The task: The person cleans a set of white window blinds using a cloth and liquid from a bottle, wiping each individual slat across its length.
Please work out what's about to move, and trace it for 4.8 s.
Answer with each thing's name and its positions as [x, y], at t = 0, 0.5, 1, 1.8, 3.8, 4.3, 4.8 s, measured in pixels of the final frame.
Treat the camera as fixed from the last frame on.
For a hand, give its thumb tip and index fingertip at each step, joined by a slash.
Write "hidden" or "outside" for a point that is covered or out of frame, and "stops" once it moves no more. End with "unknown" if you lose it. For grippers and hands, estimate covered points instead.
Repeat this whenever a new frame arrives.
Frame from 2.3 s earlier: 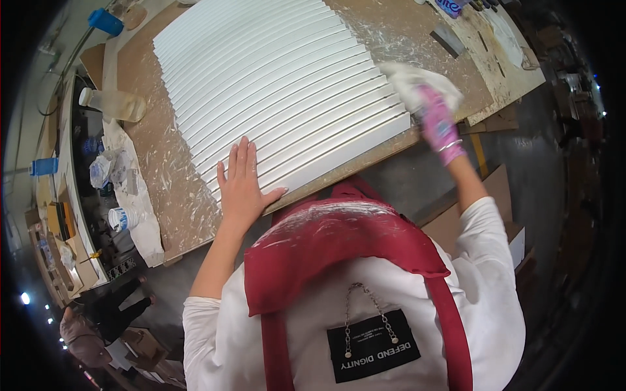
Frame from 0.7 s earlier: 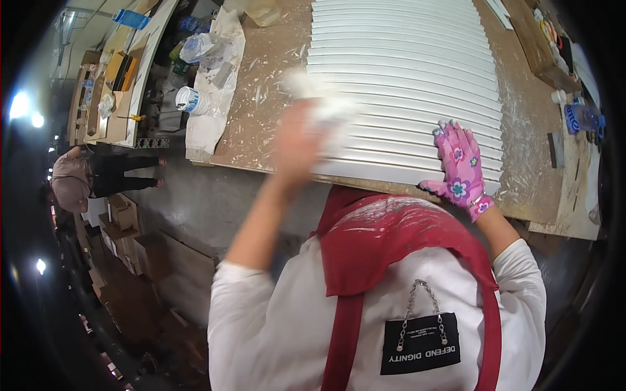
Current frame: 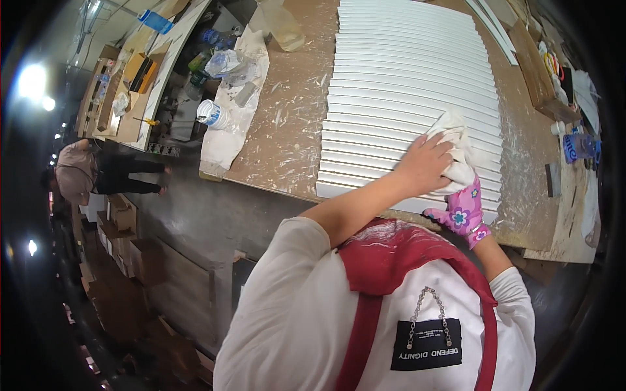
white wiping cloth: [457, 152] [427, 100] [420, 102] [512, 75] [494, 126] [381, 56] [403, 122]
left hand: [439, 176]/[441, 146] [413, 124]/[400, 76] [356, 103]/[351, 78] [379, 72]/[374, 50] outside [338, 24]/[364, 29] [356, 53]/[378, 63]
right hand: [426, 214]/[439, 171] [444, 145]/[450, 113] [436, 112]/[434, 104] [514, 88]/[511, 83] [553, 67]/[523, 42] [480, 95]/[469, 91] [421, 124]/[415, 97]

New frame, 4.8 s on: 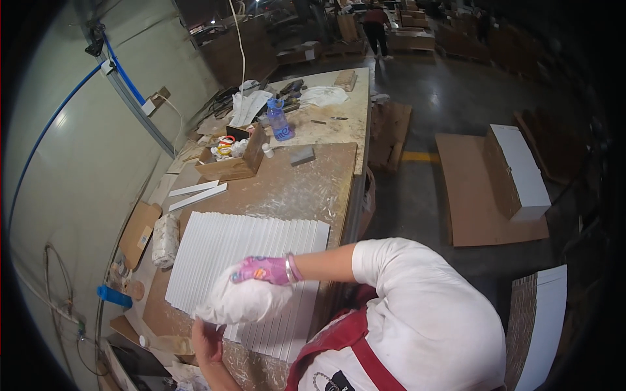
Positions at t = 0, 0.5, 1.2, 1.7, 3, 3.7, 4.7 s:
white wiping cloth: [245, 298] [239, 315] [240, 316] [241, 322] [251, 288] [265, 280] [255, 282]
clear bottle of yellowish liquid with white cap: [168, 345] [168, 345] [168, 345] [168, 345] [168, 345] [171, 341] [239, 314]
left hand: [199, 312]/[209, 301] [212, 312]/[223, 300] [208, 311]/[215, 302] [223, 323]/[232, 312] [221, 369]/[218, 368] [183, 337]/[172, 341] [238, 335]/[218, 313]
right hand: [240, 290]/[227, 289] [219, 307]/[217, 303] [242, 292]/[240, 299] [243, 316]/[230, 311] [257, 278]/[248, 284] [269, 278]/[257, 275] [254, 283]/[241, 283]

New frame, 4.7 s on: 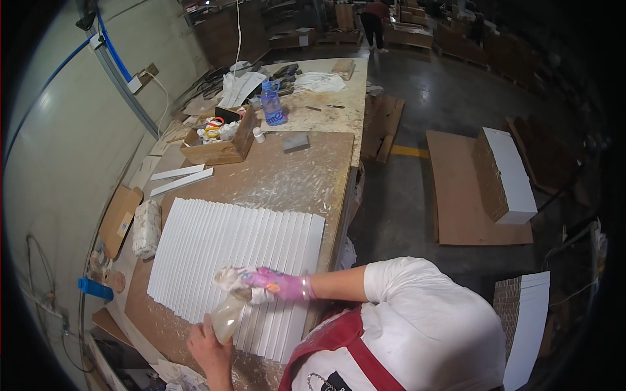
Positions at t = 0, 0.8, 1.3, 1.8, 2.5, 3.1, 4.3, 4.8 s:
white wiping cloth: [245, 283] [261, 274] [256, 280] [253, 277] [256, 282] [245, 281] [201, 279] [181, 270]
clear bottle of yellowish liquid with white cap: [227, 317] [209, 305] [229, 294] [221, 316] [217, 321] [145, 335] [144, 340] [144, 340]
left hand: [225, 338]/[204, 315] [206, 327]/[196, 302] [220, 324]/[207, 298] [216, 340]/[201, 316] [225, 343]/[209, 319] [157, 337]/[141, 340] [210, 310]/[195, 301] [176, 298]/[163, 291]
right hand: [243, 286]/[229, 284] [264, 256]/[253, 266] [255, 264]/[239, 272] [255, 257]/[241, 271] [258, 263]/[244, 278] [251, 268]/[239, 273] [216, 268]/[214, 269] [191, 263]/[195, 263]

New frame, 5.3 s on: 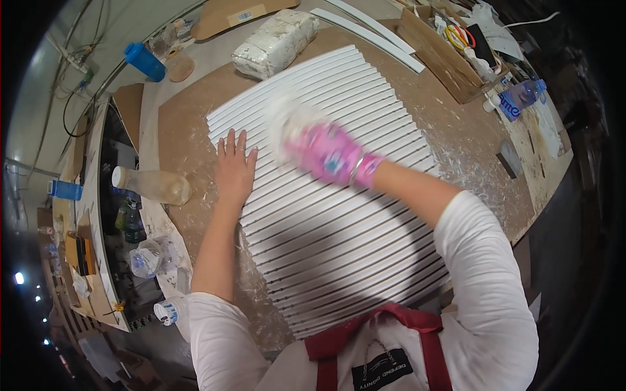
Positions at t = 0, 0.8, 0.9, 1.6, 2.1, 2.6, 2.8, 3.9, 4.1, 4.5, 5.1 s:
white wiping cloth: [291, 127] [395, 53] [319, 42] [286, 75] [301, 72] [279, 59] [267, 90] [201, 181] [303, 140] [260, 179] [328, 234]
left hand: [253, 152]/[242, 134] [246, 104]/[234, 96] [243, 108]/[231, 100] [266, 90]/[263, 80] [306, 91]/[297, 74] [277, 90]/[267, 80] [268, 114]/[259, 101] [225, 195]/[218, 183] [294, 176]/[291, 155] [279, 214]/[278, 203] [306, 263]/[306, 235]
right hand: [308, 137]/[307, 125] [359, 53]/[358, 55] [321, 50]/[321, 50] [309, 66]/[300, 53] [328, 72]/[325, 53] [326, 71]/[328, 52] [326, 70]/[329, 52] [341, 105]/[337, 85] [347, 109]/[343, 87] [369, 156]/[362, 131] [342, 201]/[335, 172]

